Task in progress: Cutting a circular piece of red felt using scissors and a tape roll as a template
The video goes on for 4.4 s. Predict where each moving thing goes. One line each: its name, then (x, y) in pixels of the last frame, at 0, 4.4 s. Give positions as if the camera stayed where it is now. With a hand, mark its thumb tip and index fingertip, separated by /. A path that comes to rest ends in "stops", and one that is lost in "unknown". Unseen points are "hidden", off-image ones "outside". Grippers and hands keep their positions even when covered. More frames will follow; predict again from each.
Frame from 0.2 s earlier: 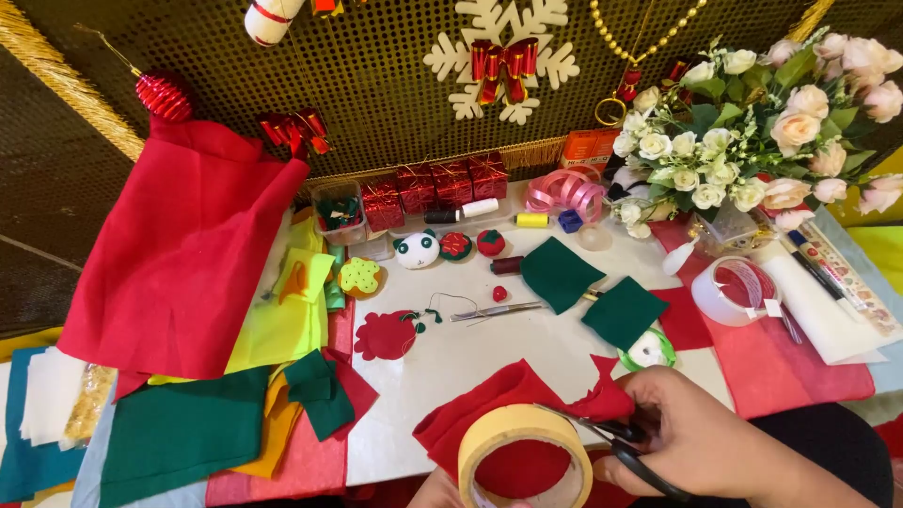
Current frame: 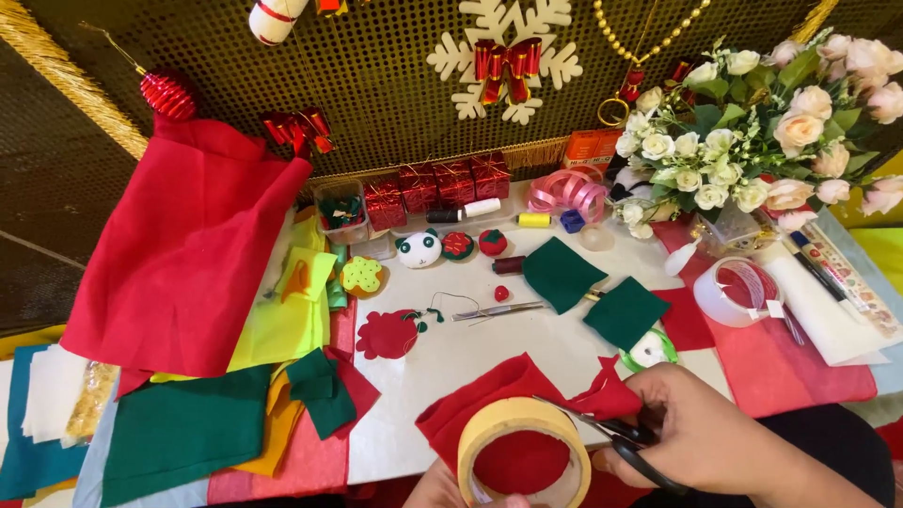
right hand: (587, 458)/(568, 442) (620, 473)/(659, 466)

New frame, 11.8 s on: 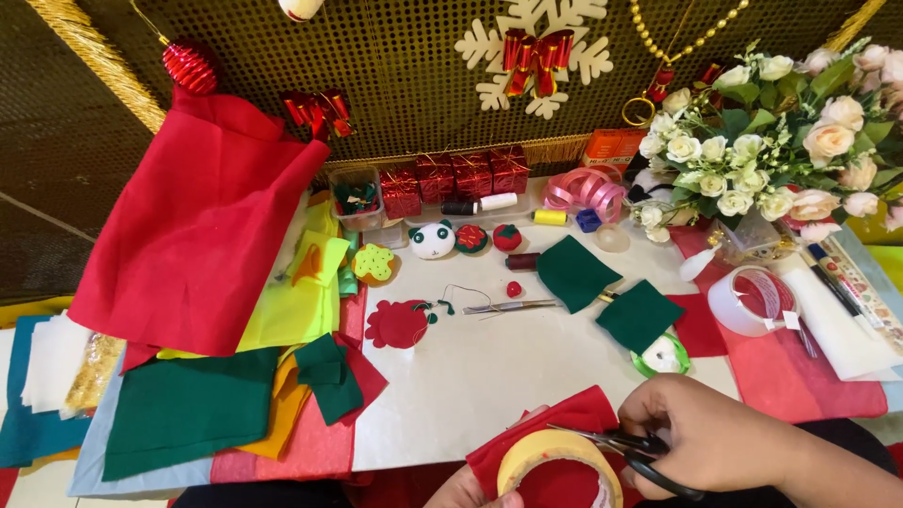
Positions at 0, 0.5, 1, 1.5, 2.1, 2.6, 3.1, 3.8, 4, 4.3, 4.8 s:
yellow masking tape roll: (559, 478) (555, 473) (517, 417) (515, 410) (501, 394) (518, 398) (490, 389) (509, 406) (498, 386) (563, 399) (637, 391)
small red felt piece: (545, 444) (543, 442) (524, 391) (521, 385) (510, 383) (531, 376) (503, 371) (512, 402) (490, 408) (481, 399) (500, 386)
black-handled scissors: (629, 449) (627, 444) (584, 449) (583, 447) (572, 433) (590, 434) (645, 403) (563, 373) (530, 365) (572, 368) (699, 365)
left hand: (529, 478)/(543, 404) (512, 467)/(540, 396) (488, 433)/(490, 372) (481, 419)/(480, 376) (456, 398)/(476, 378) (483, 417)/(488, 380) (452, 404)/(463, 373) (419, 381)/(489, 369) (485, 413)/(497, 368) (451, 392)/(476, 371) (461, 398)/(481, 358)
right hand: (621, 477)/(650, 466) (622, 477)/(655, 468) (543, 449)/(552, 469) (551, 457)/(564, 466) (543, 434)/(565, 469) (558, 443)/(564, 443) (597, 412)/(612, 382) (533, 394)/(565, 364) (496, 385)/(523, 364) (526, 387)/(528, 357) (643, 360)/(690, 338)

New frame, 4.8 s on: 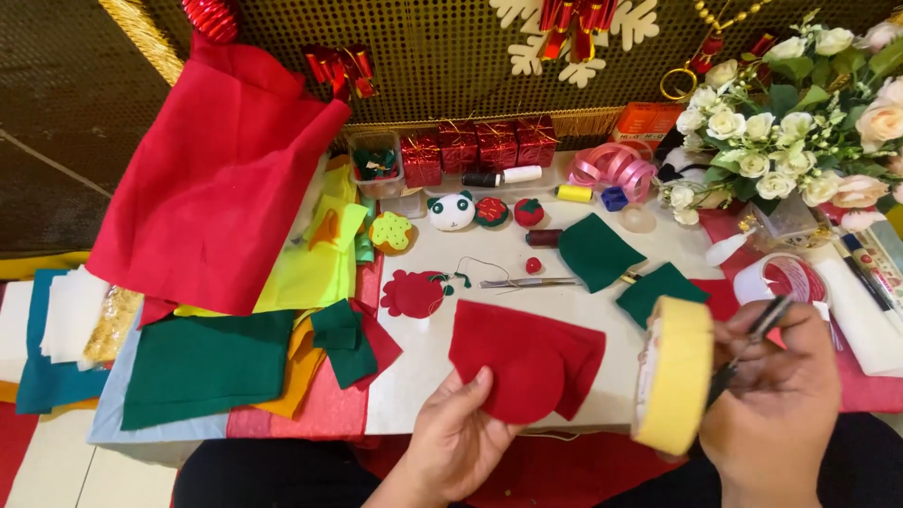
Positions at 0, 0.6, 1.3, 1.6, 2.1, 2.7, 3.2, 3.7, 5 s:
yellow masking tape roll: (672, 374) (506, 358) (504, 354) (503, 355) (499, 357) (486, 375) (509, 393) (522, 397) (519, 432)
small red felt piece: (525, 361) (502, 357) (499, 354) (499, 354) (496, 355) (508, 370) (509, 365) (520, 375) (522, 397)
black-handled scissors: (742, 350) (538, 330) (528, 322) (525, 325) (528, 326) (645, 380) (609, 386) (632, 379) (661, 392)
left hand: (486, 370)/(506, 332) (445, 340)/(498, 333) (444, 339)/(493, 327) (444, 339)/(494, 329) (488, 369)/(484, 344) (453, 379)/(476, 348) (503, 431)/(498, 356) (454, 382)/(465, 356) (492, 452)/(487, 364)
right hand: (680, 343)/(734, 323) (536, 357)/(553, 319) (530, 354)/(547, 312) (522, 356)/(543, 313) (518, 352)/(544, 318) (582, 397)/(627, 365) (557, 400)/(594, 357) (574, 409)/(606, 353) (588, 448)/(610, 365)

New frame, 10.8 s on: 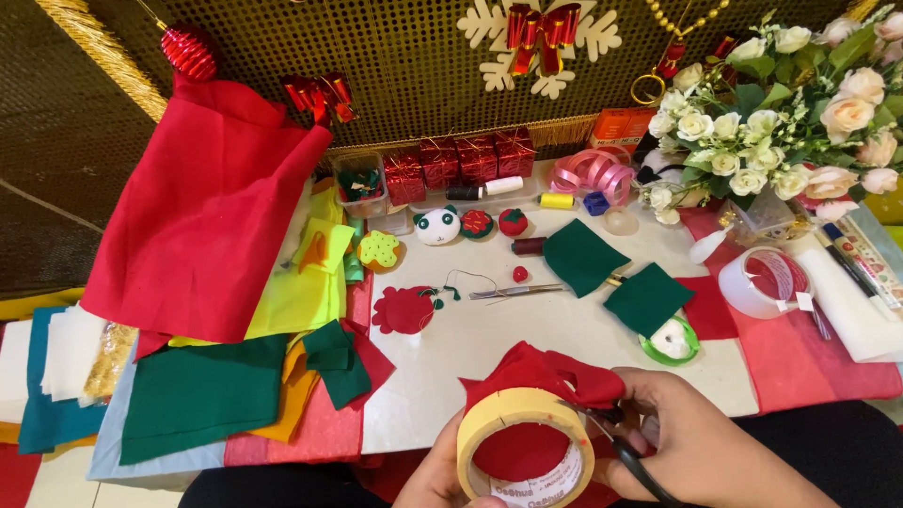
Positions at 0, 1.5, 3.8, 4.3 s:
black-handled scissors: (611, 435) (682, 429) (564, 482) (570, 474)
right hand: (579, 460)/(548, 403) (638, 479)/(633, 408) (567, 481)/(567, 483) (547, 487)/(522, 429)

